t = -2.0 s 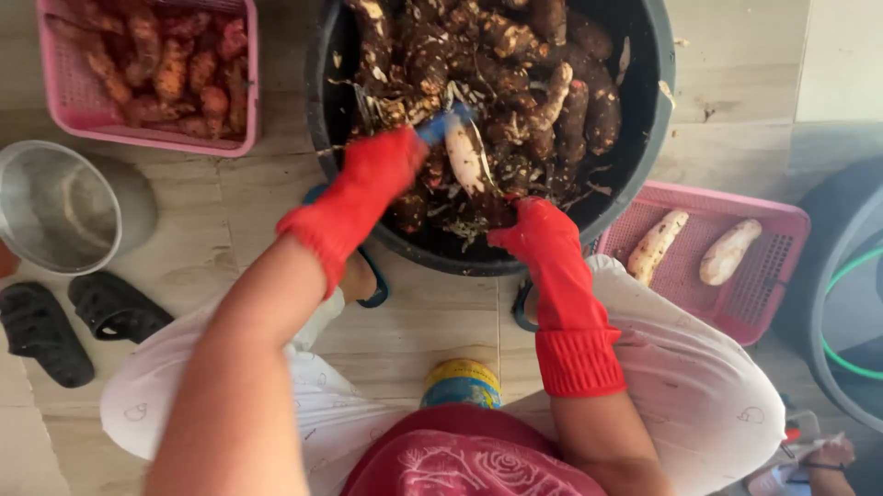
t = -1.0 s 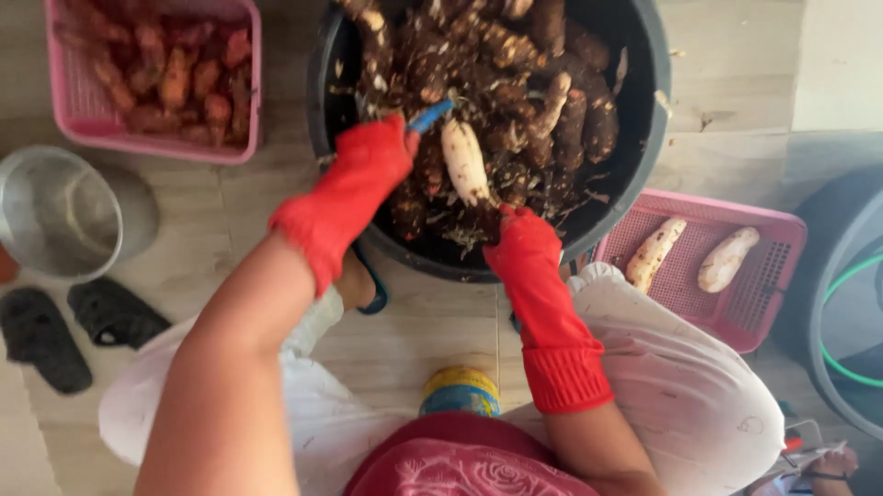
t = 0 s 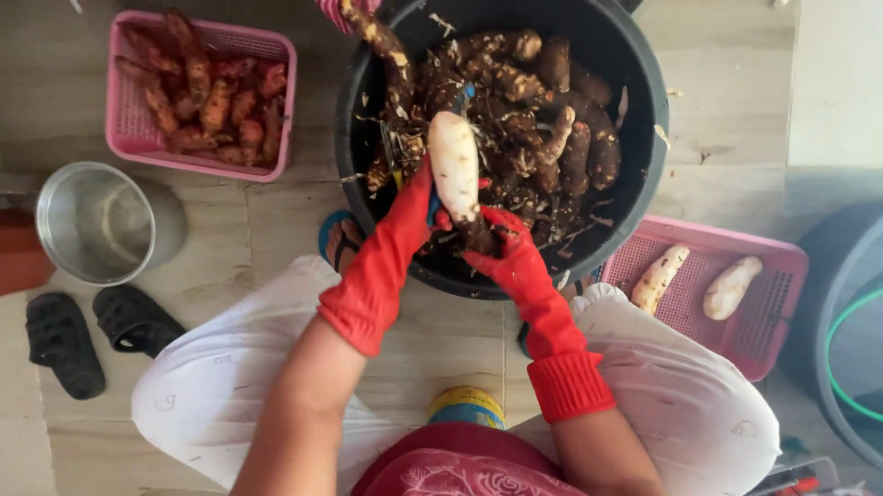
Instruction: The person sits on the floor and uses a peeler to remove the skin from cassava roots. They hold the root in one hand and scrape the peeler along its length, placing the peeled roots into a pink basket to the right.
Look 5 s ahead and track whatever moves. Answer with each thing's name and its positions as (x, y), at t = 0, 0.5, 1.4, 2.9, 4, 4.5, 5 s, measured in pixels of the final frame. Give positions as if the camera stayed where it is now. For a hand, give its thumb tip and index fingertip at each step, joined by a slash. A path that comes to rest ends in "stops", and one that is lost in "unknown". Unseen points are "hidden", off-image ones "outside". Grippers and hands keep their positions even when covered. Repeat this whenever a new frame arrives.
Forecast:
blue peeler: (436, 200) (487, 127) (496, 200) (496, 201) (451, 147) (476, 171) (439, 131)
long, mostly peeled cassava root: (459, 186) (507, 204) (500, 194) (493, 201) (496, 201) (508, 192) (512, 194)
left hand: (437, 147)/(463, 172) (495, 163)/(493, 151) (476, 222)/(461, 218) (473, 226)/(457, 223) (444, 166)/(428, 177) (455, 200)/(444, 200) (431, 156)/(415, 162)
right hand: (463, 258)/(480, 211) (491, 218)/(528, 165) (532, 215)/(529, 222) (505, 220)/(503, 221) (508, 219)/(492, 228) (525, 209)/(505, 224) (518, 221)/(517, 221)

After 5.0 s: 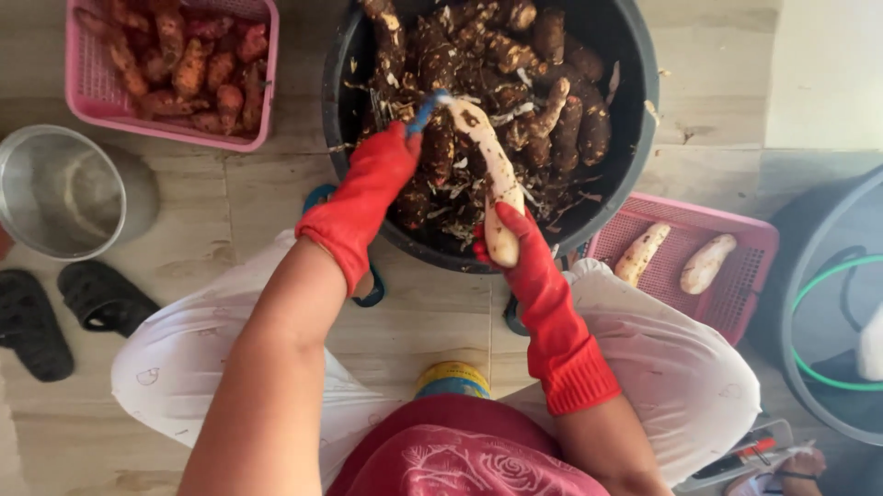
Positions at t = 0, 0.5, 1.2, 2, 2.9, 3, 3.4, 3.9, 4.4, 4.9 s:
blue peeler: (426, 112) (455, 120) (428, 108) (462, 135) (470, 143) (466, 133) (441, 115) (463, 91) (436, 113) (437, 137)
long, mostly peeled cassava root: (498, 176) (510, 181) (508, 186) (509, 184) (510, 191) (511, 195) (503, 195) (476, 215) (472, 220) (472, 220)
left hand: (418, 136)/(400, 143) (446, 154)/(438, 162) (425, 142)/(410, 152) (452, 163)/(442, 170) (457, 176)/(446, 172) (451, 164)/(442, 168) (439, 142)/(436, 149) (473, 126)/(462, 128) (419, 143)/(400, 142) (420, 163)/(406, 166)
right hand: (504, 203)/(502, 204) (502, 208)/(521, 192) (540, 203)/(503, 220) (536, 199)/(503, 219) (552, 204)/(508, 212) (552, 207)/(511, 219) (545, 211)/(504, 226) (462, 250)/(481, 200) (459, 253)/(473, 210) (467, 244)/(466, 215)

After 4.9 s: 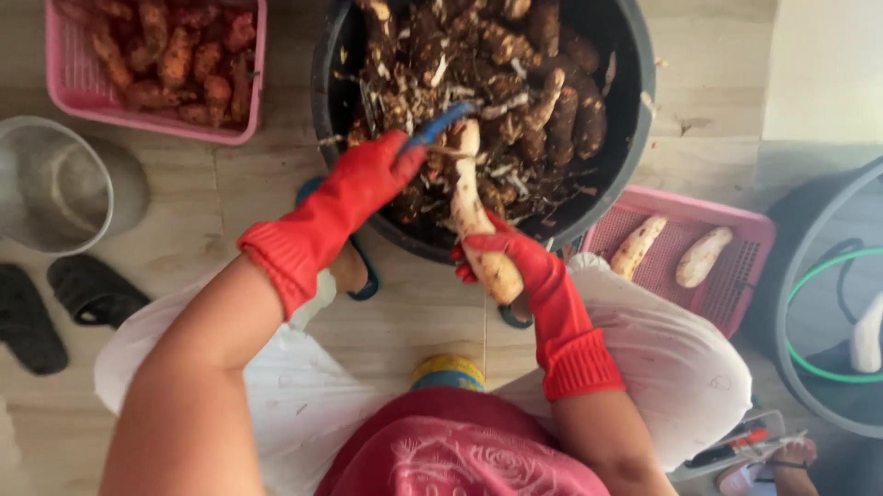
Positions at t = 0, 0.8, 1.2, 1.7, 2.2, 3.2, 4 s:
blue peeler: (437, 128) (461, 200) (470, 184) (451, 154) (458, 161) (448, 153) (440, 141)
long, mostly peeled cassava root: (472, 214) (482, 221) (481, 227) (471, 220) (473, 218) (484, 225) (498, 224)
left hand: (419, 155)/(405, 158) (439, 217)/(430, 209) (446, 202)/(431, 194) (427, 173)/(409, 174) (435, 177)/(417, 171) (433, 178)/(422, 186) (430, 167)/(415, 182)
right hand: (467, 237)/(466, 208) (469, 233)/(476, 210) (466, 242)/(472, 223) (455, 252)/(470, 221) (454, 254)/(481, 208) (476, 232)/(476, 210) (503, 228)/(483, 217)

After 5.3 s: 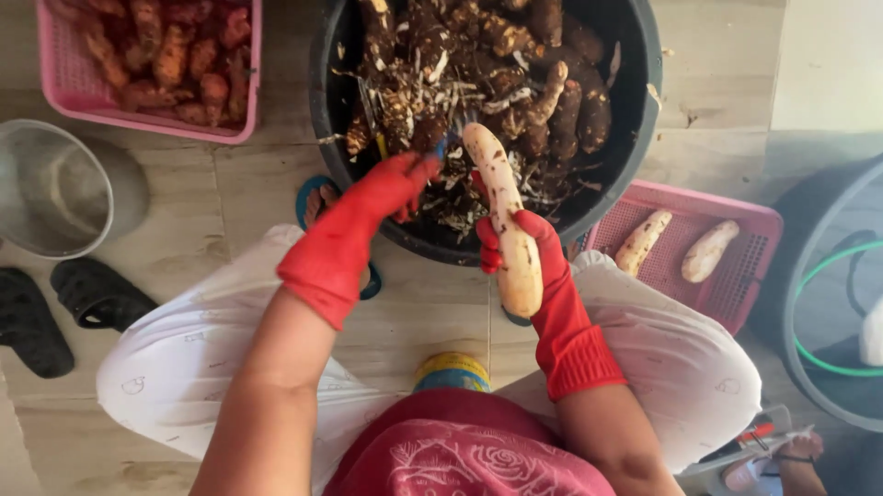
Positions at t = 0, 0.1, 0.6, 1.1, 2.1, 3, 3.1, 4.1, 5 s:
blue peeler: (441, 145) (435, 121) (464, 156) (476, 180) (453, 140) (403, 138) (389, 138) (422, 113) (476, 145)
long, mostly peeled cassava root: (508, 218) (512, 218) (516, 214) (515, 209) (492, 202) (497, 196) (515, 178) (680, 262) (680, 262)
left hand: (430, 167)/(430, 168) (427, 153)/(429, 159) (446, 186)/(443, 185) (465, 198)/(451, 195) (436, 163)/(419, 164) (414, 162)/(398, 155) (408, 161)/(391, 156) (456, 135)/(448, 149) (458, 162)/(442, 159)
right hand: (530, 202)/(492, 217) (535, 193)/(493, 214) (541, 182)/(488, 198) (544, 174)/(495, 208) (466, 230)/(492, 180) (498, 192)/(510, 177) (515, 190)/(533, 168) (573, 168)/(579, 162) (509, 178)/(503, 186)

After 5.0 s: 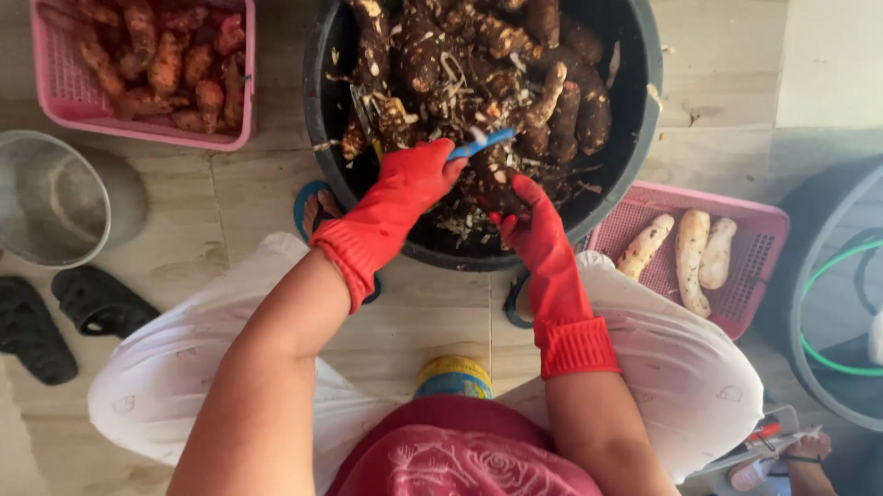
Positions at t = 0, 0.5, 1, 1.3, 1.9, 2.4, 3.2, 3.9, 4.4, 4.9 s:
blue peeler: (480, 143) (477, 134) (475, 142) (479, 151) (450, 112) (480, 171) (440, 127) (489, 177) (452, 134) (447, 133)
short dark-skinned cassava root: (498, 176) (496, 172) (497, 169) (500, 169) (490, 159) (478, 161) (476, 159) (485, 163) (487, 169) (484, 171)
left hand: (462, 162)/(446, 159) (457, 160)/(443, 165) (456, 158)/(435, 160) (459, 175)/(442, 181) (446, 141)/(434, 145) (462, 193)/(447, 197) (430, 150)/(416, 161) (473, 201)/(465, 197) (449, 155)/(436, 158) (438, 155)/(434, 173)
right hand: (515, 177)/(508, 185) (505, 178)/(512, 169) (493, 173)/(521, 160) (490, 174)/(522, 155) (477, 180)/(511, 159) (465, 188)/(505, 162) (455, 189)/(502, 150) (470, 189)/(504, 160) (463, 191)/(504, 161) (467, 200)/(503, 153)

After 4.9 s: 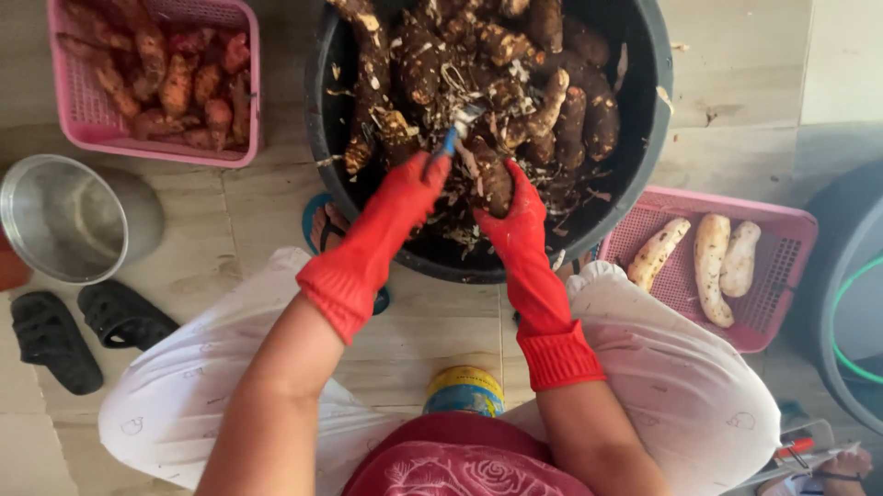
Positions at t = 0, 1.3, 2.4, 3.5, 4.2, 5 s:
blue peeler: (450, 139) (461, 139) (423, 151) (454, 148) (441, 146) (457, 152)
left hand: (441, 163)/(438, 180) (440, 164)/(436, 174) (412, 167)/(398, 172) (436, 172)/(422, 179) (427, 166)/(408, 174) (441, 167)/(426, 170)
right hand: (472, 206)/(508, 158) (482, 211)/(504, 158) (496, 221)/(502, 172) (480, 220)/(499, 187) (484, 225)/(499, 184) (490, 226)/(497, 181)

